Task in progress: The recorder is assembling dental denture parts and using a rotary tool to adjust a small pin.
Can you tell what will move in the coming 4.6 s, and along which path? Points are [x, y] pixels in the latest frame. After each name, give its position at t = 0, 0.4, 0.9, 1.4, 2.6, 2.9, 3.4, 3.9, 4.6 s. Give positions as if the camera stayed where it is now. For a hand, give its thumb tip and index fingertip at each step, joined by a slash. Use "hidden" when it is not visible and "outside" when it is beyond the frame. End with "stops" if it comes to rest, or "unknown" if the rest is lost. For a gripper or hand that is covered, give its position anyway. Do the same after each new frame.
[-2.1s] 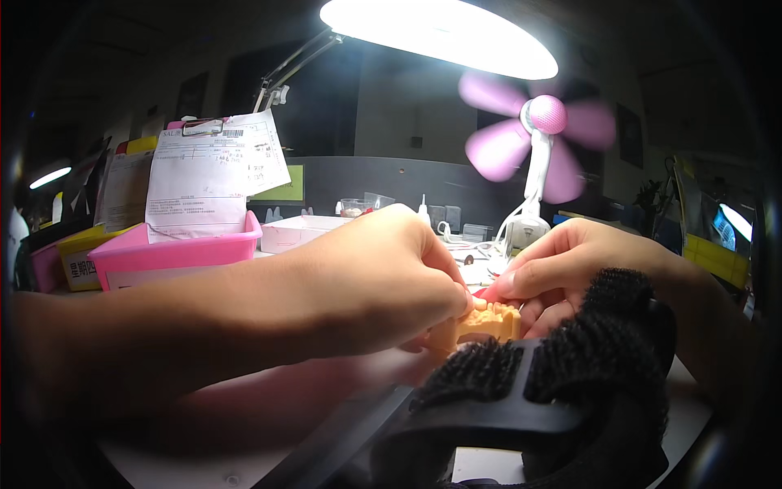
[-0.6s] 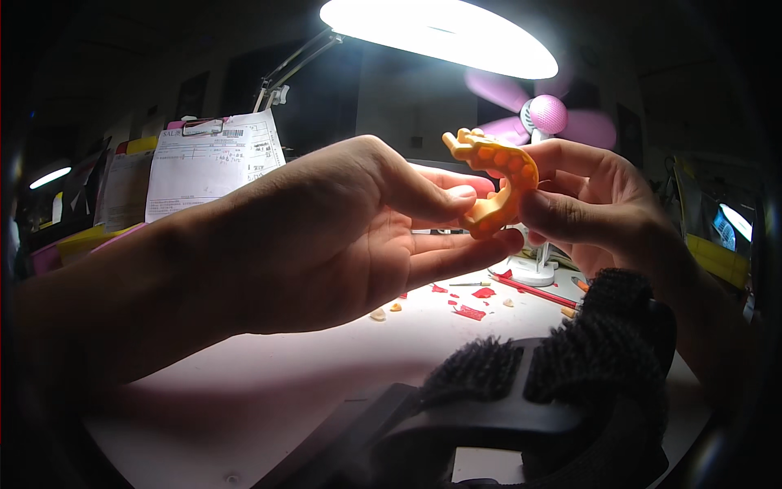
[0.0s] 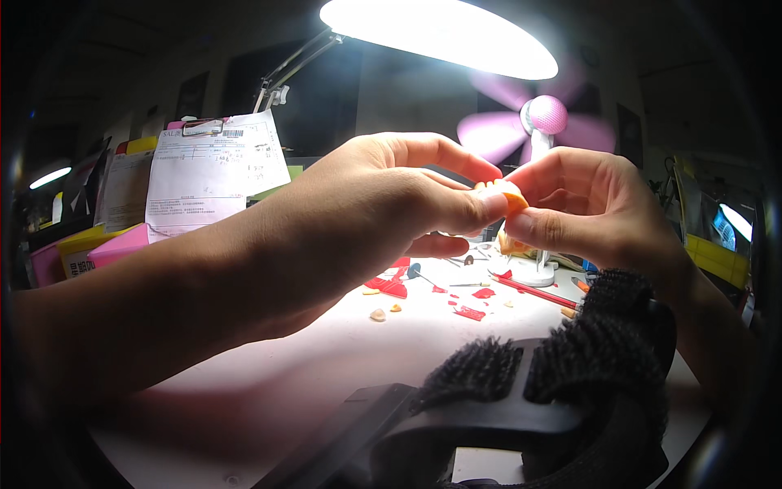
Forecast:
orange dental arch model: [507, 202] [505, 202] [504, 204] [505, 207] [489, 332] [478, 333] [493, 325] [466, 338] [466, 338]
small white tooth crown: [500, 185] [499, 185] [499, 190] [498, 191] [492, 326] hidden hidden hidden [541, 251]
left hand: [522, 202]/[497, 186] [520, 213]/[504, 185] [510, 217]/[500, 190] [528, 212]/[498, 195] [475, 336]/[466, 316] [468, 337]/[461, 317] [470, 352]/[455, 333] [444, 304]/[438, 291] [346, 268]/[349, 263]
right hand: [503, 240]/[505, 197] [510, 241]/[516, 192] [511, 240]/[515, 196] [508, 247]/[518, 198] [498, 319]/[494, 307] [492, 343]/[489, 328] [581, 328]/[572, 319] [568, 295]/[564, 289] [545, 248]/[548, 256]

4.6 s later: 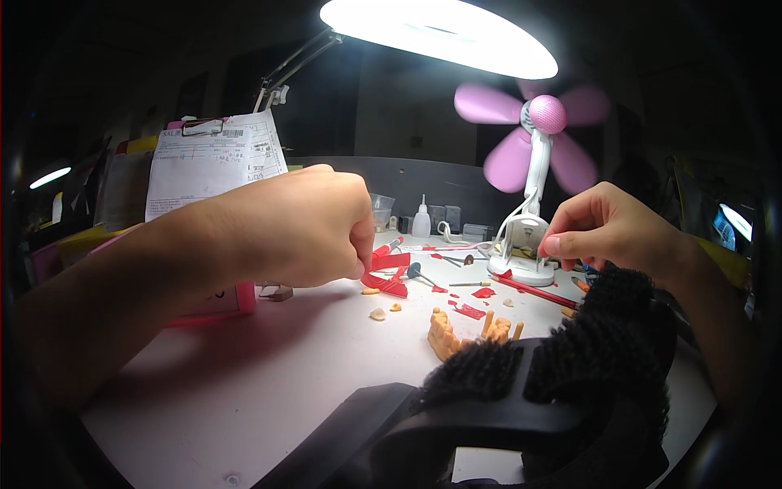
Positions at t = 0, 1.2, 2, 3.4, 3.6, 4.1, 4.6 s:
orange dental arch model: [467, 336] [467, 336] [467, 336] [471, 332] [472, 330] [498, 306] [499, 300]
small orange tooth die: hidden hidden [500, 187] [529, 305] [533, 302] [510, 273] [510, 273]
small white tooth crown: [541, 251] [546, 231] hidden hidden hidden hidden hidden
long red articulating paper strip: [384, 284] [366, 272] [331, 276] hidden hidden hidden hidden
left hand: [347, 267]/[351, 262] [345, 265]/[352, 264] [497, 171]/[497, 201] [449, 350]/[448, 325] [451, 352]/[444, 325] [489, 305]/[477, 287] [484, 293]/[479, 267]
right hand: [546, 248]/[548, 256] [553, 223]/[552, 236] [532, 198]/[520, 178] [541, 304]/[541, 299] [542, 301]/[543, 300] [528, 284]/[518, 253] [527, 268]/[498, 260]

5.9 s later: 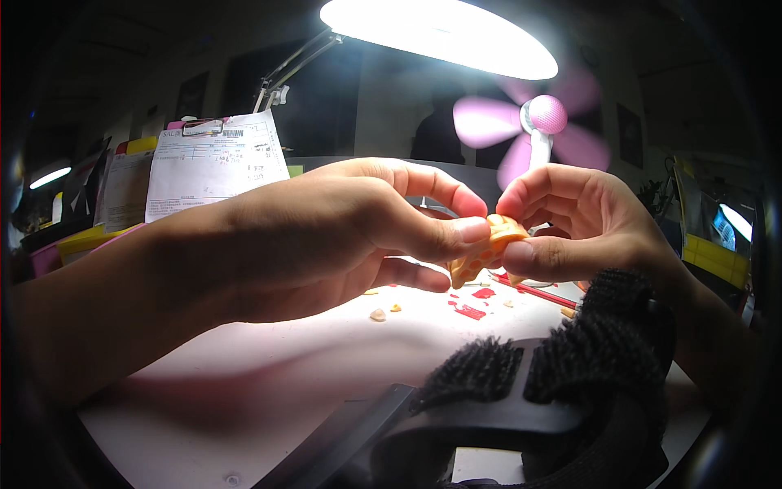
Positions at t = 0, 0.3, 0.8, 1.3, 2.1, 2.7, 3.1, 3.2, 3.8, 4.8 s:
orange dental arch model: [492, 241] [495, 227] [499, 226] [498, 224] [500, 224] [500, 227] [500, 229] [502, 233] [517, 288] [504, 330]
small orange tooth die: [500, 219] [498, 204] [500, 204] [500, 204] [499, 207] [500, 211] [500, 213] [502, 217] [533, 207] hidden
left hand: [491, 235]/[489, 221] [503, 220]/[496, 188] [511, 217]/[501, 194] [519, 222]/[500, 201] [510, 240]/[491, 209] [508, 244]/[491, 214] [505, 242]/[490, 214] [503, 247]/[488, 218] [493, 296]/[512, 260] [476, 348]/[471, 334]
right hand: [495, 266]/[501, 205] [503, 258]/[514, 190] [501, 268]/[521, 196] [504, 249]/[514, 197] [503, 251]/[512, 206] [499, 265]/[510, 215] [504, 252]/[506, 217] [510, 230]/[500, 220] [537, 200]/[531, 215] [545, 298]/[534, 285]

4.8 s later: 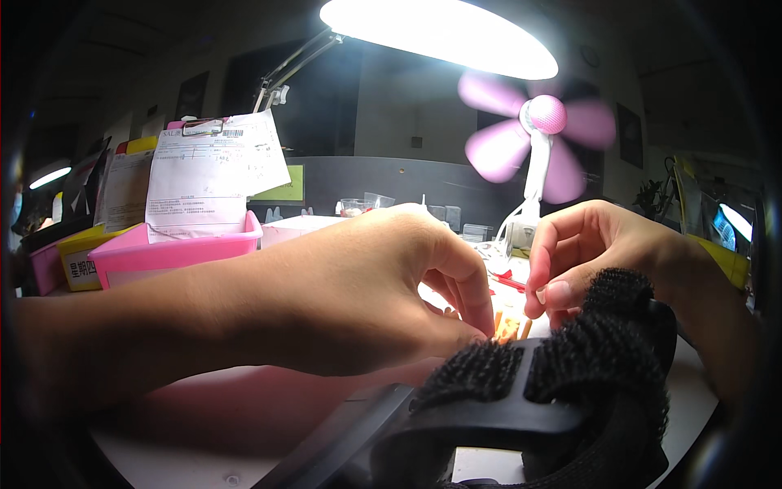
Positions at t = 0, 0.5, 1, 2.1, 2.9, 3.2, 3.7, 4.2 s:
orange dental arch model: [505, 329] [503, 323] [499, 324] [491, 334] [483, 332] [492, 219] [506, 171] [504, 172]
small white tooth crown: [541, 295] [510, 287] [502, 304] [497, 326] [494, 229] [490, 190] [504, 142] [502, 144]
left hand: [477, 346]/[472, 332] [472, 336]/[460, 326] [463, 336]/[454, 329] [469, 339]/[455, 330] [483, 350]/[458, 322] [500, 208]/[481, 179] [491, 181]/[515, 121] [498, 158]/[510, 127]
right hand: [546, 297]/[535, 284] [518, 297]/[489, 284] [514, 307]/[495, 300] [504, 342]/[472, 268] [504, 334]/[466, 252] [518, 228]/[502, 199] [535, 176]/[526, 159] [535, 176]/[526, 159]

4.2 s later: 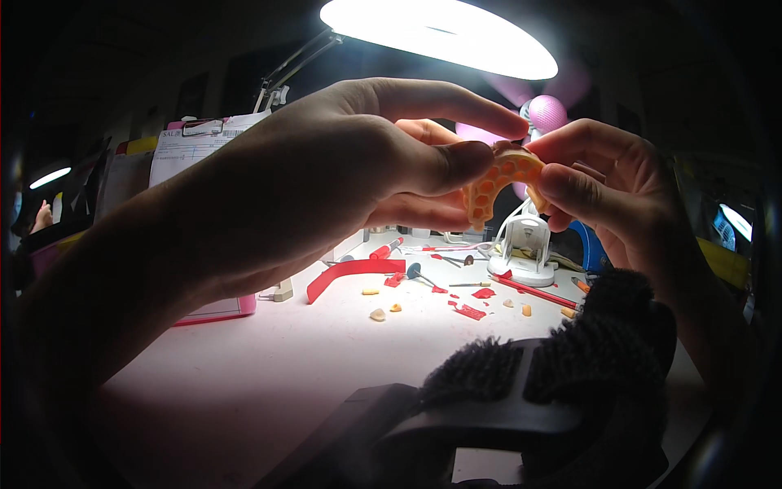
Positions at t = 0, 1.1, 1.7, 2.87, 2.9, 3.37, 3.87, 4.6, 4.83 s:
orange dental arch model: [505, 174] [504, 166] [501, 167] [437, 360] [451, 354] [485, 333] [474, 315] [463, 329] [464, 334]
small white tooth crown: [502, 145] hidden hidden hidden hidden [484, 323] [478, 295] [471, 301] [470, 313]
left hand: [499, 162]/[510, 128] [534, 132]/[507, 122] [520, 143]/[501, 130] [494, 349]/[473, 296] [509, 336]/[479, 291] [478, 340]/[464, 320] [470, 314]/[443, 301] [475, 299]/[451, 310] [458, 317]/[436, 311]
right hand: [536, 178]/[526, 161] [537, 183]/[526, 158] [534, 187]/[526, 164] [512, 295]/[515, 295] [512, 293]/[514, 294] [511, 319]/[500, 324] [508, 311]/[481, 299] [504, 341]/[486, 317] [509, 359]/[485, 319]

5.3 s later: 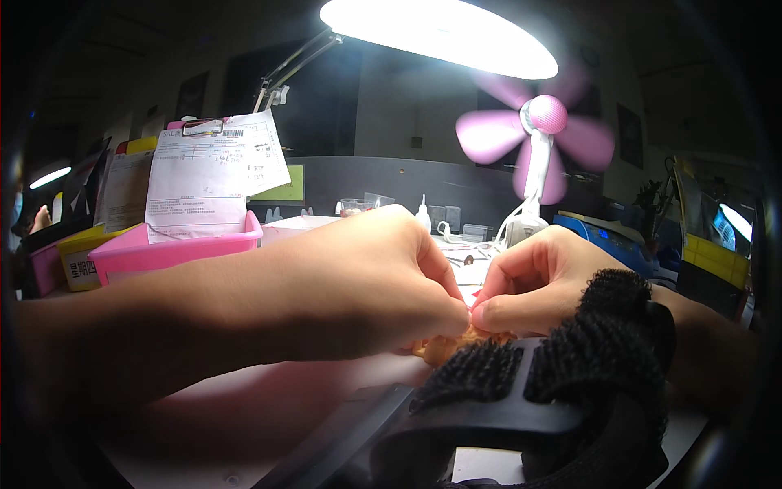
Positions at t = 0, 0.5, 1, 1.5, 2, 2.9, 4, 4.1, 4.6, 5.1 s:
orange dental arch model: [458, 344] [469, 342] [499, 332] [488, 329] [481, 323] [471, 320] [473, 326] [472, 327] [474, 325] [483, 311]
small piece of red articulating paper: [470, 313] [470, 313] [476, 305] [481, 297] [487, 289] [486, 309] [473, 301] [472, 301] [480, 299] [492, 280]
left hand: [456, 333]/[433, 326] [465, 343]/[439, 312] [447, 360]/[463, 331] [452, 356]/[434, 338] [451, 344]/[436, 332] [459, 344]/[435, 324] [449, 339]/[441, 329] [449, 337]/[441, 327] [465, 341]/[448, 328] [459, 328]/[445, 315]
right hand: [476, 327]/[477, 329] [492, 295]/[495, 309] [520, 274]/[522, 283] [486, 314]/[485, 311] [503, 281]/[498, 293] [480, 312]/[506, 318] [486, 306]/[498, 312] [485, 307]/[497, 313] [490, 296]/[492, 307] [496, 275]/[505, 290]

